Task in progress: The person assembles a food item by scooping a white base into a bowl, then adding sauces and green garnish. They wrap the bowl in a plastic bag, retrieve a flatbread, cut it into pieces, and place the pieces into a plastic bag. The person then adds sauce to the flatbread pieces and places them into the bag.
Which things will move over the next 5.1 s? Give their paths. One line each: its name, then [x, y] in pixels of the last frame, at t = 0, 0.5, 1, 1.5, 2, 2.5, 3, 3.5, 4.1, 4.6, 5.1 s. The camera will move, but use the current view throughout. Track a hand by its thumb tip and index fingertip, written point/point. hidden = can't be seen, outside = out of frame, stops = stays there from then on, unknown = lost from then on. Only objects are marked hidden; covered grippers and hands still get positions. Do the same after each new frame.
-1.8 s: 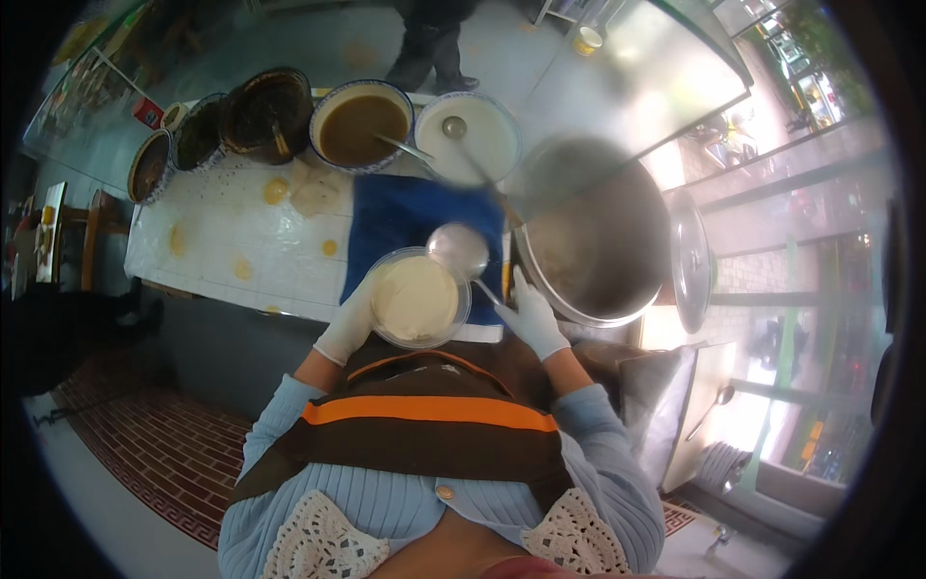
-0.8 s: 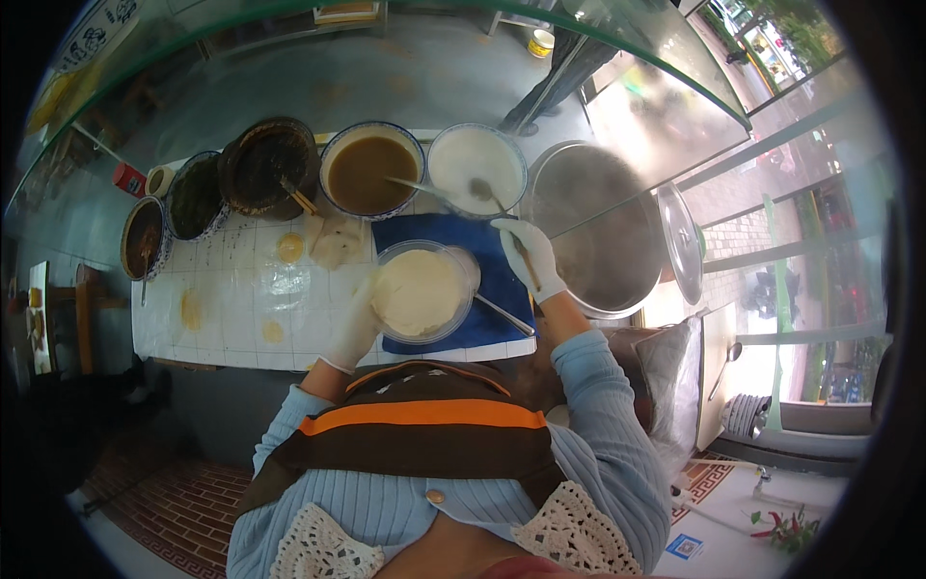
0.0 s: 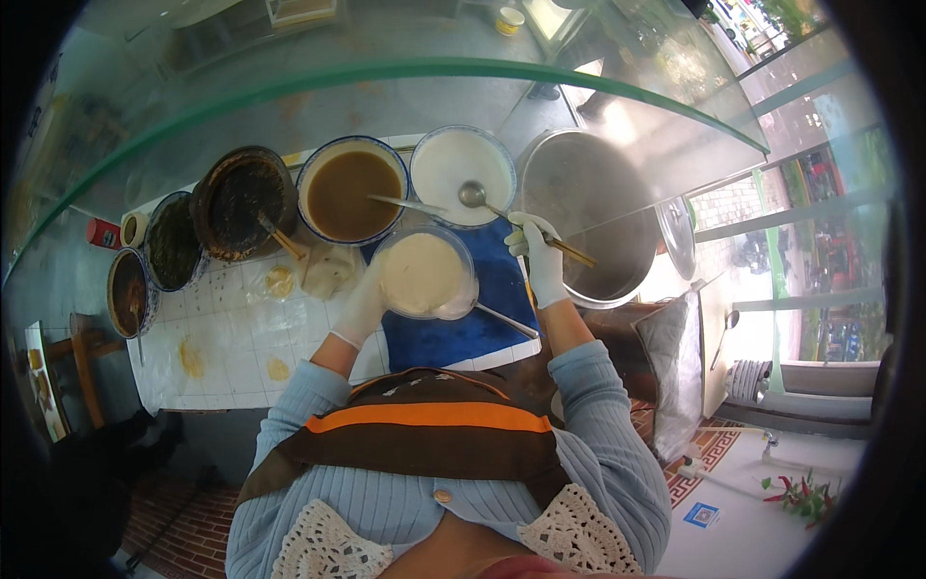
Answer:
clear plastic bowl of tofu pudding: [424, 272] [434, 266] [436, 269] [430, 266] [428, 265] [418, 271] [343, 315] [328, 322] [333, 306] [340, 284] [343, 274]
small steel ladle with brown grip: [518, 224] [533, 236] [510, 250] [515, 227] [521, 229] [514, 240] [484, 210] stops
all-metal sauce ladle: [404, 203] [404, 203] [404, 203] [404, 203] [404, 203] [404, 203] [404, 203] [406, 197] [390, 185] [385, 193] [382, 259]
left hand: [396, 274]/[399, 251] [397, 253]/[413, 245] [404, 260]/[415, 247] [401, 265]/[409, 245] [404, 263]/[408, 242] [400, 280]/[397, 250] [327, 333]/[316, 303] [282, 334]/[304, 314] [308, 317]/[302, 294] [302, 284]/[314, 266] [316, 275]/[314, 250]
right hand: [526, 224]/[513, 219] [543, 235]/[528, 228] [504, 278]/[494, 265] [513, 232]/[504, 223] [522, 238]/[513, 227] [515, 259]/[506, 244] [451, 239]/[445, 236] [392, 190]/[380, 200] [415, 199]/[402, 195] [429, 187]/[411, 192] [437, 253]/[416, 261]

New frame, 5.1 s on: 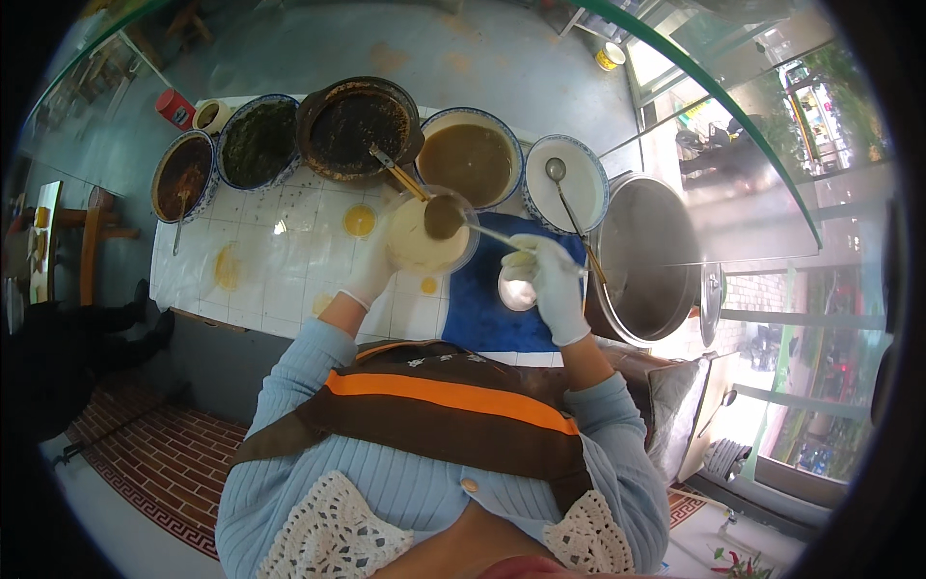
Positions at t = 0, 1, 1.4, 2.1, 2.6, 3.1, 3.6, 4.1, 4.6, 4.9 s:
clear plastic bowl of tofu pudding: [430, 233] [422, 234] [411, 240] [407, 238] [416, 232] [403, 240] [336, 240] [334, 233] [333, 224] [334, 222]
all-metal sauce ladle: [485, 232] [480, 192] [480, 205] [485, 197] [503, 202] [484, 216] [495, 174] stops
oil-stained ladle with wooden handle: [396, 171] [396, 171] [396, 171] [396, 171] [396, 171] [396, 171] [396, 171] [387, 130] [357, 175] [397, 162]
left hand: [405, 225]/[406, 201] [396, 231]/[399, 209] [366, 219]/[392, 216] [363, 218]/[387, 216] [373, 213]/[399, 211] [361, 215]/[390, 216] [292, 224]/[320, 219] [291, 217]/[318, 215] [291, 209]/[317, 205] [290, 208]/[319, 204]
right hand: [541, 242]/[516, 244] [499, 196]/[485, 189] [494, 226]/[487, 213] [523, 218]/[508, 211] [549, 228]/[530, 220] [542, 244]/[527, 235] [485, 226]/[472, 227] [378, 132]/[374, 129] [375, 183]/[359, 169] [419, 158]/[409, 156]

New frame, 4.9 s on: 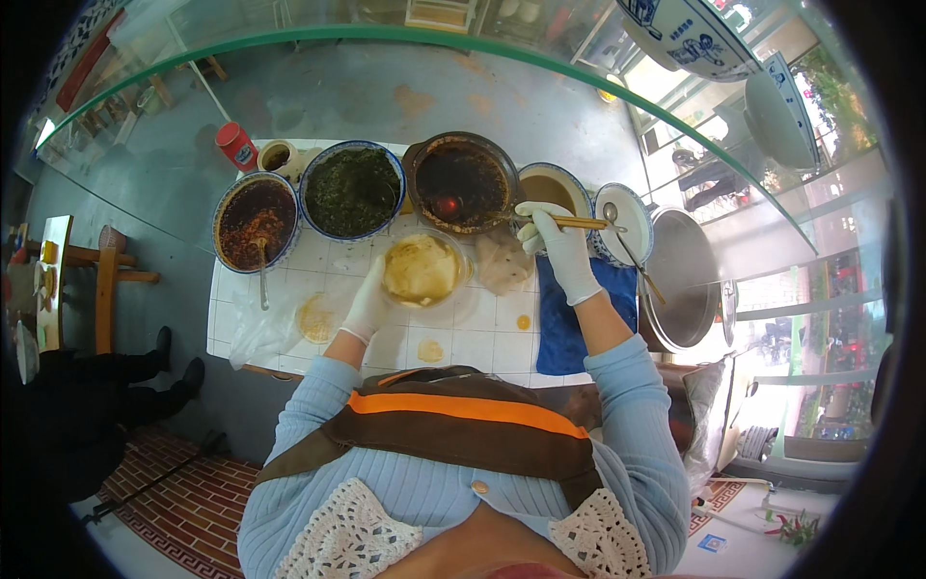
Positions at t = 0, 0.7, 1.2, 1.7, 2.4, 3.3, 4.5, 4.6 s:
clear plastic bowl of tofu pudding: [424, 269] [425, 271] [423, 272] [424, 270] [424, 266] [423, 273] [320, 343] [316, 344]
oil-stained ladle with wooden handle: [528, 219] [544, 182] [535, 168] [538, 189] [537, 211] [499, 315] [520, 214] [520, 214]
left hand: [379, 256]/[404, 252] [379, 257]/[401, 251] [379, 260]/[399, 253] [378, 257]/[401, 251] [380, 253]/[405, 248] [379, 261]/[402, 254] [277, 353]/[299, 331] [274, 354]/[297, 333]
right hand: [535, 213]/[522, 210] [555, 174]/[542, 178] [546, 158]/[532, 163] [542, 183]/[531, 181] [554, 207]/[538, 203] [532, 336]/[512, 325] [415, 322]/[410, 312] [405, 328]/[397, 318]

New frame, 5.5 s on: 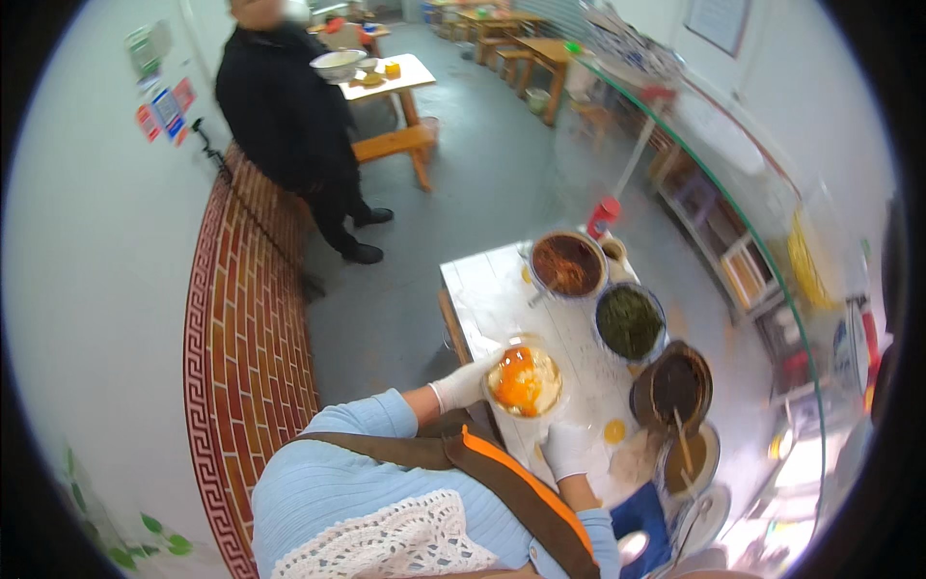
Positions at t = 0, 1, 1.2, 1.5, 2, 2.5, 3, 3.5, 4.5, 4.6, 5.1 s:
clear plastic bowl of tofu pudding: [524, 379] [547, 361] [551, 358] [549, 357] [549, 356] [546, 348] [549, 351] [568, 350] [578, 344] stops
metal garnish spoon: hidden [638, 348] [645, 340] [634, 342] [635, 338] [633, 343] [631, 347] [630, 351] [598, 347] [596, 348] [629, 348]
left hand: [504, 355]/[520, 356] [535, 323]/[550, 338] [537, 321]/[552, 336] [533, 322]/[547, 335] [533, 321]/[548, 335] [533, 316]/[549, 330] [535, 318]/[550, 332] [551, 317]/[564, 332] [563, 312]/[581, 329] [564, 311]/[582, 329] [556, 310]/[572, 326]
right hand: [550, 436]/[548, 434] [636, 362]/[635, 356] [642, 357]/[645, 349] [630, 360]/[633, 350] [638, 354]/[639, 344] [635, 343]/[635, 339] [631, 355]/[627, 353] [640, 366]/[634, 355] [599, 377]/[600, 356] [603, 381]/[604, 358] [635, 358]/[631, 355]

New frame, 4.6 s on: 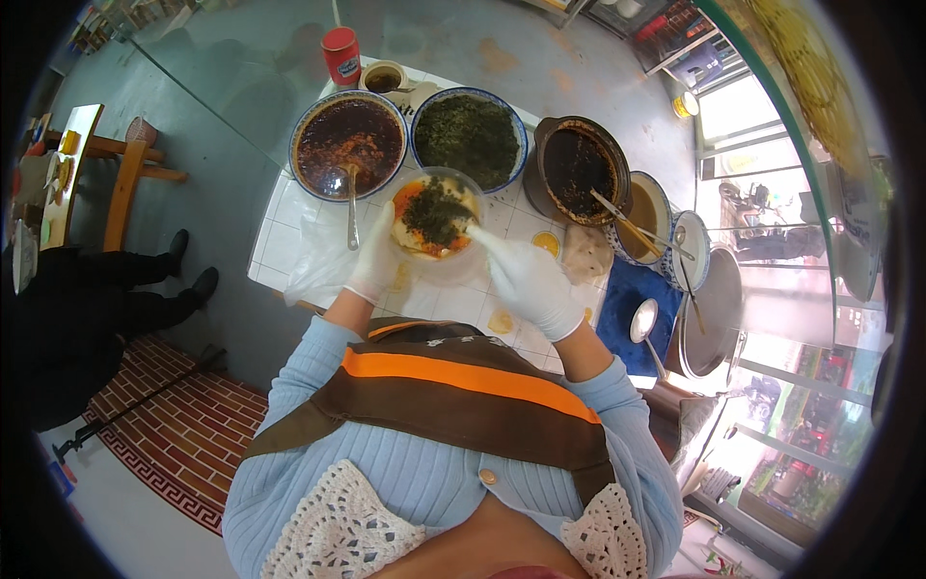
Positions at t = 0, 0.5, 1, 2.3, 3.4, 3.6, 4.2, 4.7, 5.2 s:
clear plastic bowl of tofu pudding: [437, 214] [433, 215] [430, 215] [413, 235] [280, 280] [282, 278] [277, 277] [275, 269] [274, 251]
metal garnish spoon: [464, 224] [491, 164] [496, 167] [508, 159] [511, 174] stops
chili-stained metal spoon: [352, 207] [352, 207] [352, 207] [352, 207] [327, 141] [326, 150] [329, 164] [326, 175] [328, 176]
left hand: [391, 200]/[426, 193] [383, 205]/[412, 196] [381, 205]/[412, 197] [355, 238]/[380, 217] [231, 304]/[257, 275] [232, 300]/[256, 271] [230, 300]/[254, 273] [228, 292]/[253, 264] [229, 273]/[253, 248]
right hand: [503, 250]/[482, 224] [507, 170]/[498, 165] [527, 175]/[509, 165] [528, 174]/[524, 158] [339, 168]/[340, 162] [342, 181]/[340, 175] [348, 194]/[339, 182] [358, 191]/[342, 178] [366, 189]/[350, 182]

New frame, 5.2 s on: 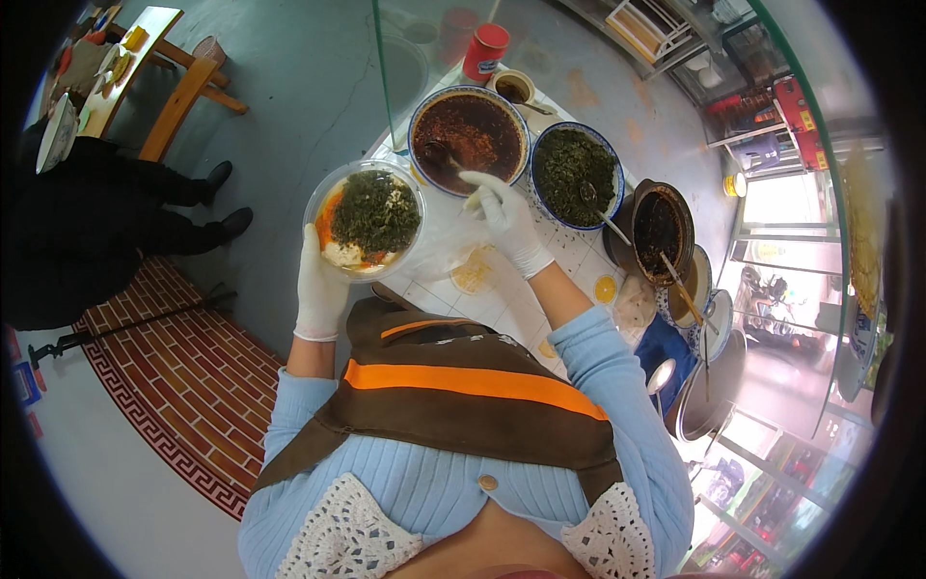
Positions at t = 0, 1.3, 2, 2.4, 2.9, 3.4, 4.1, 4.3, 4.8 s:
clear plastic bowl of tofu pudding: [366, 219] [366, 209] [368, 203] [367, 204] [370, 198] [370, 196] [386, 193] [394, 193] [397, 194]
chili-stained metal spoon: [454, 165] [475, 145] [453, 167] [462, 169] [468, 176] [474, 177] [501, 168] [507, 167] [515, 171]
left hand: [310, 226]/[342, 209] [310, 218]/[342, 200] [313, 210]/[345, 196] [313, 210]/[343, 196] [314, 205]/[346, 192] [315, 204]/[346, 190] [333, 196]/[364, 184] [343, 194]/[371, 184] [346, 193]/[371, 181]
right hand: [482, 190]/[466, 177] [495, 179]/[483, 160] [472, 198]/[459, 181] [487, 197]/[470, 185] [498, 193]/[482, 187] [512, 177]/[490, 178] [549, 173]/[524, 169] [555, 173]/[530, 168] [563, 177]/[536, 172]

